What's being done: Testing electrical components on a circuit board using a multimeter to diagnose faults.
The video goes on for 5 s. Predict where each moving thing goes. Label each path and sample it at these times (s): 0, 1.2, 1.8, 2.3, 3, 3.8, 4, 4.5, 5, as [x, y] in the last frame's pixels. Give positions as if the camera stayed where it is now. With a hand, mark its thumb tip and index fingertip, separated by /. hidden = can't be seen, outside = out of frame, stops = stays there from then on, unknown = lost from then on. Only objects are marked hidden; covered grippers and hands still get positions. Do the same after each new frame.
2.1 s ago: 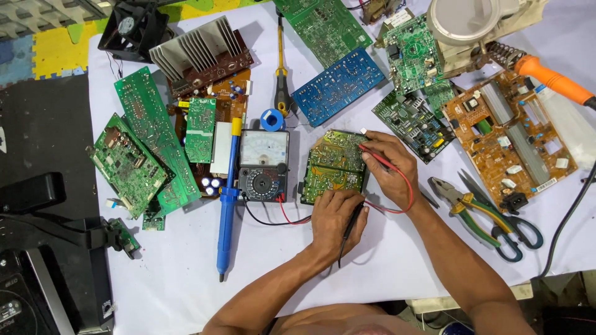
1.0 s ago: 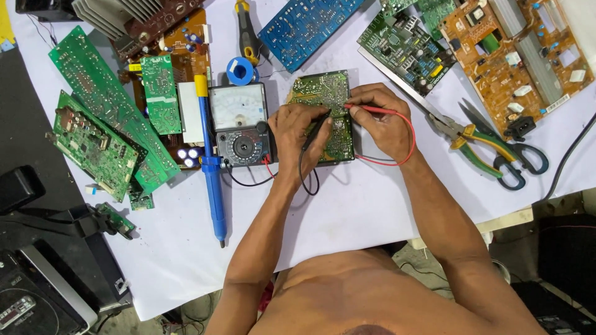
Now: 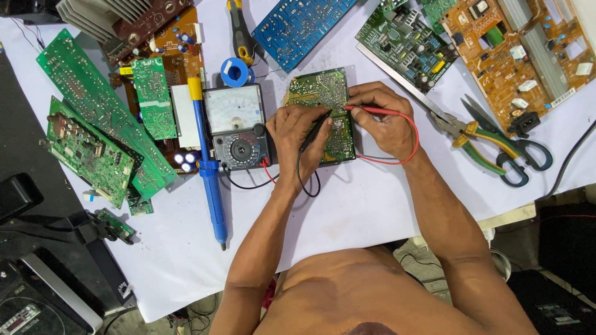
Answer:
red multimeter probe: [368, 110] [368, 92] [366, 92] [366, 92] [369, 91] stops
black multimeter probe: [315, 130] [318, 119] stops
left hand: [331, 118]/[329, 110] [335, 106]/[329, 95] [336, 104]/[331, 96] [336, 105]/[332, 96] [337, 102]/[331, 94] [338, 103]/[335, 94] stops
right hand: [353, 109]/[351, 104] [353, 94]/[351, 87] [350, 92]/[349, 87] [350, 92]/[348, 86] [353, 90]/[351, 85] [359, 89]/[355, 86] stops

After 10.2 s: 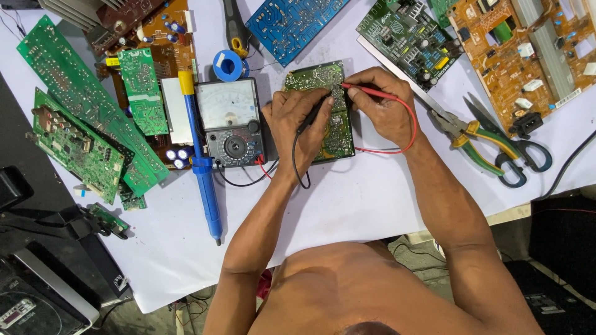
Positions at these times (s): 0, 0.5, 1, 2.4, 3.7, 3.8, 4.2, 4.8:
black multimeter probe: [312, 114] [314, 113] [310, 115] [308, 119] [305, 125] [305, 124] [306, 122] [310, 121]
left hand: [333, 98]/[330, 90] [333, 101]/[331, 92] [329, 107]/[330, 99] [329, 111]/[330, 108] [328, 115]/[329, 115] [331, 116]/[330, 119] [331, 116]/[330, 115] [334, 114]/[335, 110]
right hand: [350, 89]/[347, 81] [353, 90]/[348, 84] [354, 94]/[350, 89] [356, 95]/[351, 91] [353, 100]/[349, 98] [354, 100]/[350, 97] [353, 99]/[349, 96] [356, 95]/[352, 91]

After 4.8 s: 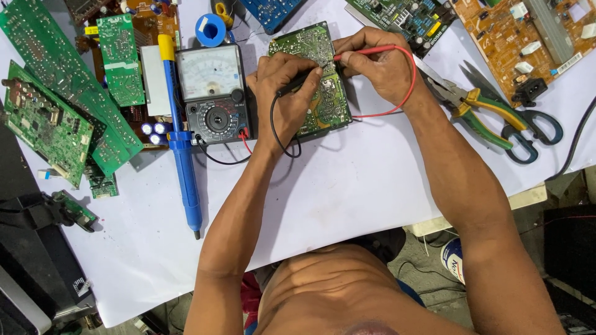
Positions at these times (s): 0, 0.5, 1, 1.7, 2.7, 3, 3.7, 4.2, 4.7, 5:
black multimeter probe: [294, 83] [291, 83] [293, 82] [291, 84] [296, 86] [292, 84] [290, 85] [291, 84] [286, 89] [282, 89]
left hand: [320, 72]/[321, 70] [316, 72]/[317, 73] [317, 72]/[316, 74] [316, 74]/[318, 77] [319, 73]/[319, 70] [315, 72]/[315, 71] [313, 72]/[314, 73] [315, 71]/[315, 72] [308, 72]/[306, 65] [309, 73]/[307, 66]

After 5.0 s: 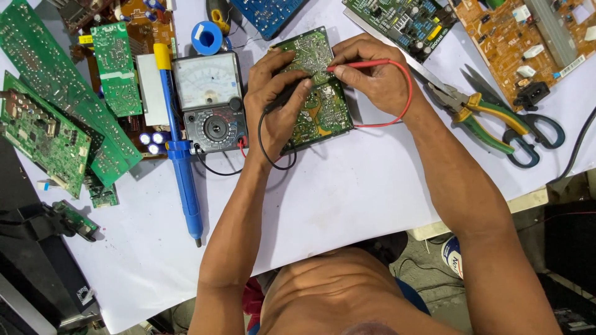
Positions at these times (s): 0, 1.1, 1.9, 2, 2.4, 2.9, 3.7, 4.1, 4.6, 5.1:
red multimeter probe: [355, 65] [350, 45] [344, 47] [344, 46] [346, 45] [342, 52] [339, 51] [341, 49] [340, 56] [338, 56]
left hand: [308, 82]/[306, 74] [305, 75]/[305, 70] [308, 73]/[307, 67] [307, 72]/[307, 66] [304, 70]/[304, 64] [304, 68]/[304, 63] [300, 72]/[300, 68] [301, 73]/[302, 66] [298, 70]/[298, 65] [295, 69]/[295, 68]
right hand: [335, 69]/[332, 65] [330, 50]/[324, 43] [324, 48]/[321, 42] [326, 49]/[322, 41] [327, 48]/[324, 40] [324, 55]/[320, 44] [323, 53]/[318, 41] [324, 51]/[320, 41] [323, 59]/[318, 49] [322, 59]/[317, 49]

